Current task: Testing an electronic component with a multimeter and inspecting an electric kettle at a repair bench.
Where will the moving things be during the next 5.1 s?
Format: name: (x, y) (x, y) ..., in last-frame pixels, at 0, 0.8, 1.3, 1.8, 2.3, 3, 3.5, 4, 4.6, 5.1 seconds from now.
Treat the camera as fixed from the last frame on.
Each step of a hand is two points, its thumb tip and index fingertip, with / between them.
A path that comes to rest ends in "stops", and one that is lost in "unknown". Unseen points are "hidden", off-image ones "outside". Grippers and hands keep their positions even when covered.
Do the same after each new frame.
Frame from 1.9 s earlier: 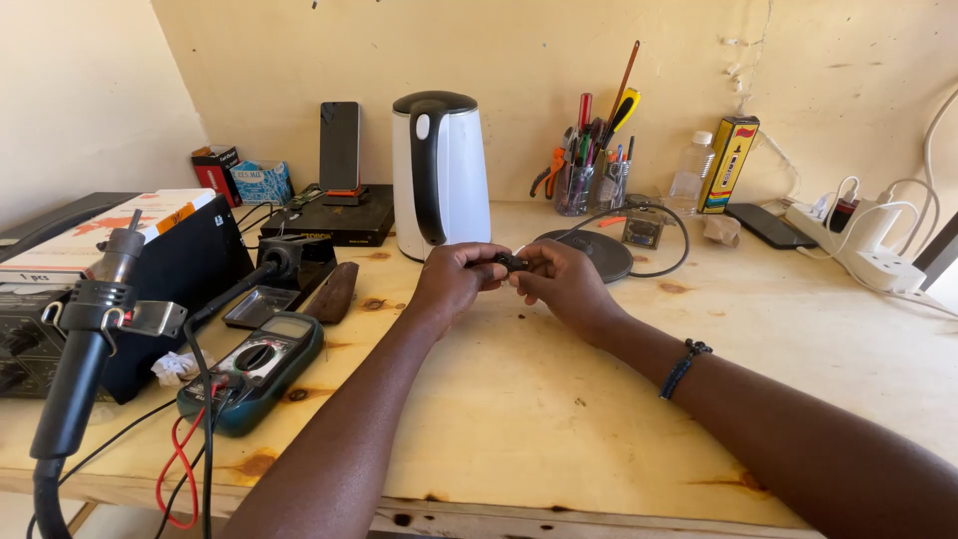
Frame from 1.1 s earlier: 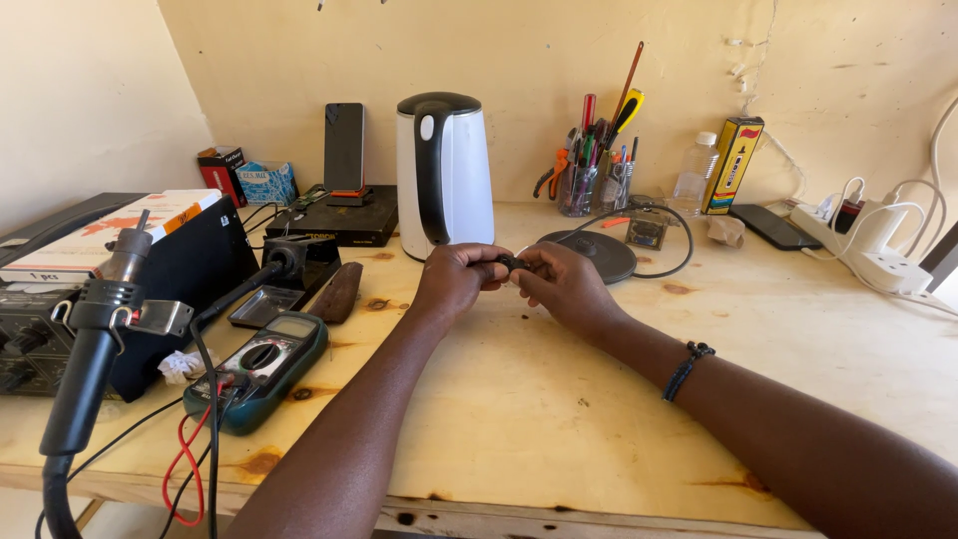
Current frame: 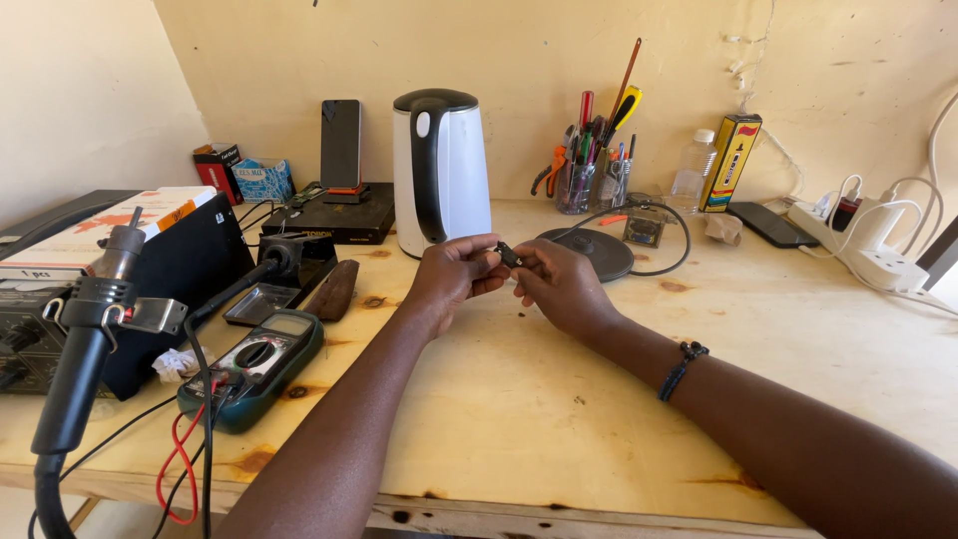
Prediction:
small black switch component: (507, 256) (503, 251) (505, 253) (505, 253) (484, 253) (495, 258) (498, 263) (482, 270) (488, 280) (490, 281)
black tweezers: hidden hidden hidden hidden hidden hidden (580, 101) (537, 260) stops
left hand: (495, 257)/(498, 239) (506, 265)/(493, 240) (503, 262)/(496, 241) (506, 262)/(506, 245) (497, 255)/(493, 250) (506, 267)/(511, 257) (511, 271)/(514, 261) (497, 286)/(498, 263) (502, 301)/(507, 278) (500, 300)/(507, 278)
right hand: (517, 273)/(514, 252) (516, 268)/(507, 254) (515, 270)/(507, 253) (518, 265)/(505, 257) (524, 255)/(515, 249) (563, 150)/(571, 161) (570, 105)/(575, 115) (529, 255)/(533, 263) (510, 274)/(515, 267) (509, 277)/(510, 270)

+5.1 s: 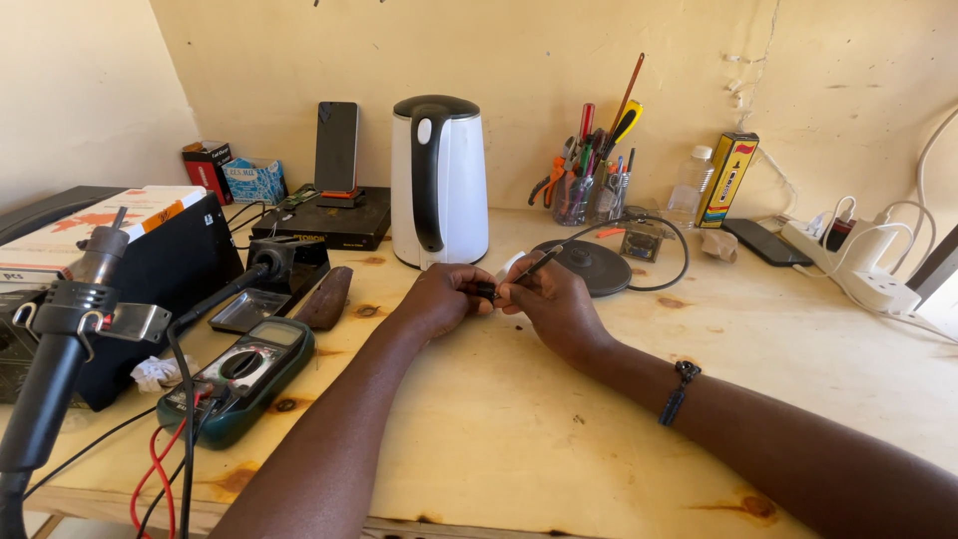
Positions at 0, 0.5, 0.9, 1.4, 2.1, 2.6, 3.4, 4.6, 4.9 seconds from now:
small black switch component: (484, 290) (482, 288) (479, 281) (494, 281) (506, 276) (501, 279) (503, 279) (500, 315) (500, 315)
black tweezers: (533, 268) (529, 275) (538, 265) (538, 292) (548, 287) (543, 276) (556, 283) (522, 254) (508, 287)
left hand: (493, 310)/(500, 288) (493, 306)/(499, 287) (494, 292)/(501, 280) (501, 299)/(501, 276) (511, 299)/(512, 269) (504, 293)/(507, 269) (502, 294)/(506, 273) (503, 287)/(494, 274) (495, 265)/(500, 262)
right hand: (503, 287)/(505, 280) (504, 290)/(503, 283) (509, 281)/(509, 275) (507, 292)/(504, 269) (510, 282)/(509, 264) (515, 282)/(511, 273) (521, 277)/(518, 273) (534, 280)/(531, 270) (513, 294)/(512, 291)

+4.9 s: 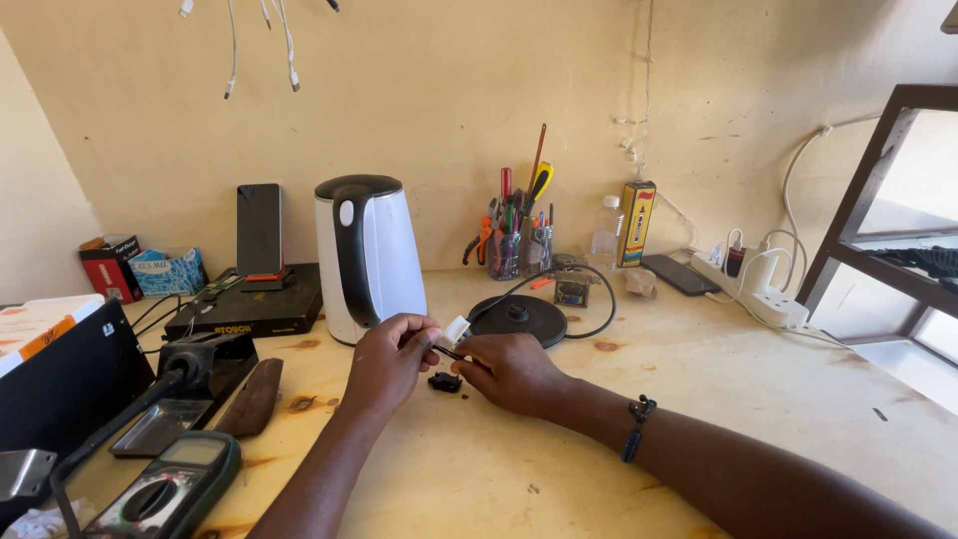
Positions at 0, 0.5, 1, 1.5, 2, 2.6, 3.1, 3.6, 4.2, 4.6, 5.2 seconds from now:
black tweezers: (451, 353) (510, 226) (513, 193) hidden hidden hidden hidden hidden hidden hidden hidden
green digital multimeter: (156, 491) (156, 491) (156, 491) (156, 491) (156, 491) (156, 491) (156, 491) (165, 526) (409, 261) (523, 171) (642, 164)
flat brown sheath: (251, 398) (251, 398) (251, 398) (251, 398) (251, 398) (251, 398) (251, 398) (251, 398) (265, 405) (293, 392) (315, 349)
left hand: (434, 333)/(439, 329) (446, 341)/(452, 345) (451, 353)/(456, 357) (429, 338)/(436, 348) (418, 397)/(430, 384) (430, 383)/(433, 374) (424, 357)/(424, 359) (435, 372)/(443, 373) (472, 377)/(474, 371) (467, 354)/(416, 290) (278, 232)/(291, 255)
right hand: (455, 360)/(455, 358) (511, 232)/(513, 238) (508, 206)/(514, 214) (519, 245)/(515, 250) (453, 355)/(447, 355) (468, 349)/(456, 355) (324, 353)/(307, 356) (216, 511)/(131, 494) (449, 272)/(379, 232) (534, 160)/(511, 132) (670, 197)/(651, 120)

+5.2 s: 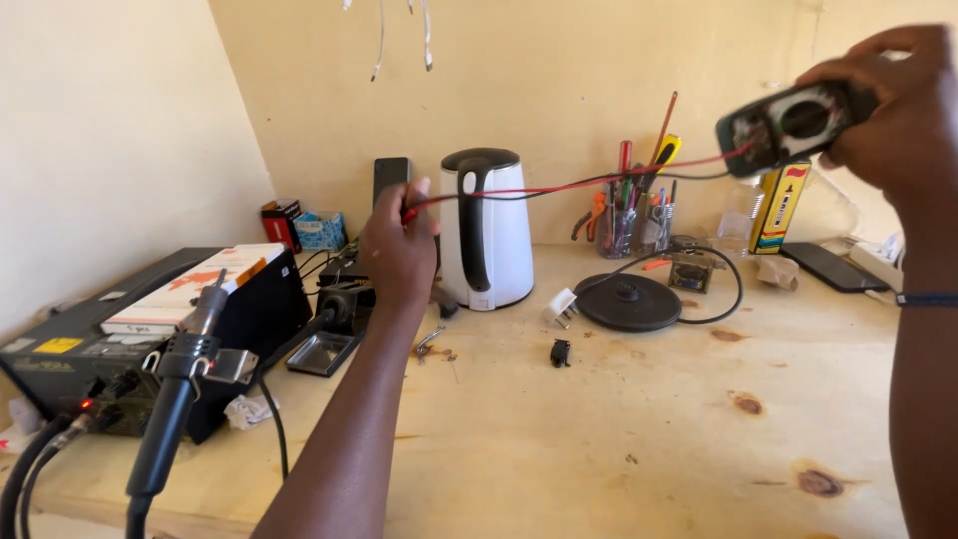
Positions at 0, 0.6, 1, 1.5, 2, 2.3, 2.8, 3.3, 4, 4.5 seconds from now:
green digital multimeter: (793, 123) (697, 300) (722, 325) (748, 308) (684, 293) (627, 284) (578, 266) (590, 270) (620, 286) (617, 273)
red test probe with lead: (410, 213) (706, 402) (631, 416) stops
black test probe with lead: (404, 210) (707, 404) (599, 438) stops
round black kettle base with cord: (627, 299) (627, 299) (650, 297) (612, 278) (579, 272) stops
left hand: (422, 186)/(429, 208) (733, 445)/(715, 433) (641, 311)/(629, 293) (603, 302)/(597, 293) (589, 292)/(588, 281) (656, 288)/(601, 272) (550, 233)/(567, 275) (540, 233)/(576, 280) (616, 264)/(593, 269) (581, 278)/(585, 285)
right hand: (825, 160)/(811, 71) (707, 286)/(664, 286) (774, 339)/(685, 314) (779, 308)/(700, 287) (692, 284)/(637, 265) (615, 253)/(600, 226) (617, 297)/(588, 256) (612, 292)/(585, 263) (638, 293)/(624, 297) (625, 332)/(608, 331)

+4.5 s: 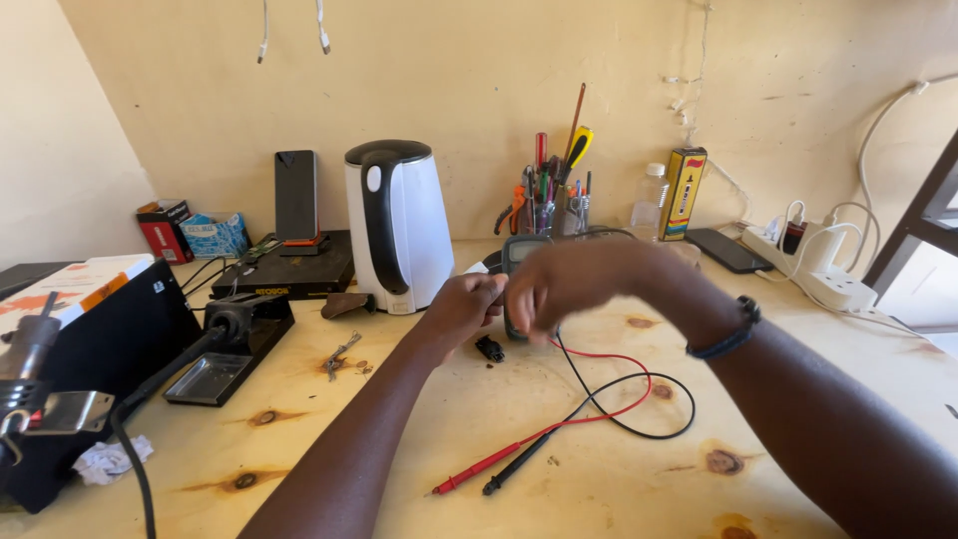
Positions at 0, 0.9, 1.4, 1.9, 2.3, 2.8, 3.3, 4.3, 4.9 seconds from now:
small black switch component: (489, 349) (489, 349) (489, 349) (489, 349) (482, 355) (493, 312) (491, 320) (486, 330) (490, 323)
green digital multimeter: (522, 277) (516, 297) stops
red test probe with lead: (476, 469) (467, 401) (486, 398) (494, 287) (478, 341) (499, 296) (506, 287) (495, 304) (498, 305)
black test probe with lead: (516, 464) (516, 464) (469, 421) (454, 308) (419, 357) (422, 344) (430, 349) (439, 355) (459, 352)
left hand: (498, 279)/(503, 285) (465, 366)/(491, 322) (471, 362)/(479, 328) (451, 273)/(463, 283) (444, 332)/(453, 344) (461, 328)/(467, 306) (473, 340)/(482, 324) (469, 353)/(478, 338) (486, 335)/(479, 319)
right hand: (537, 336)/(521, 336) (495, 404)/(493, 398) (491, 412)/(486, 414) (490, 317)/(480, 307) (492, 355)/(477, 339) (508, 329)/(492, 296) (503, 322)/(487, 296) (491, 335)/(480, 306) (494, 338)/(481, 300)

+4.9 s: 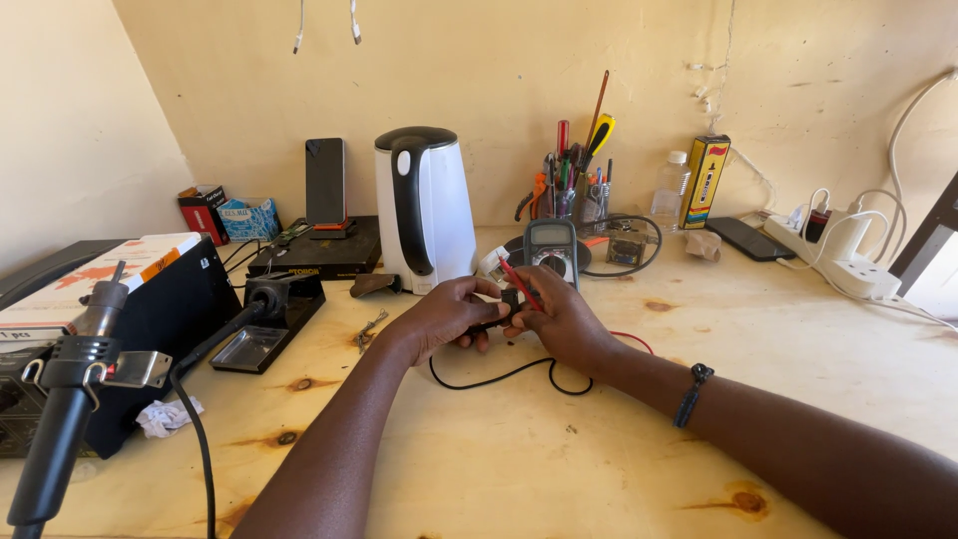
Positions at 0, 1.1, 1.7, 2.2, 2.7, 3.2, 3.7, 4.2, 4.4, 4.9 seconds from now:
small black switch component: (512, 299) (477, 298) (472, 304) (473, 304) (477, 307) stops
red test probe with lead: (519, 284) (507, 280) (508, 309) (506, 308) (512, 298) (558, 255) (545, 254) (553, 246) (550, 245) (563, 239)
black test probe with lead: (484, 325) (458, 318) (451, 320) (451, 322) (457, 324) stops
left hand: (508, 312)/(501, 298) (480, 304)/(480, 304) (476, 310)/(478, 308) (477, 310)/(479, 308) (480, 314)/(478, 314) stops
right hand: (515, 316)/(503, 279) (517, 277)/(509, 271) (519, 305)/(513, 308) (519, 304)/(514, 307) (523, 296)/(522, 301) (560, 263)/(553, 250) (543, 264)/(562, 265) (549, 267)/(560, 269) (549, 268)/(557, 269) (556, 251)/(562, 261)

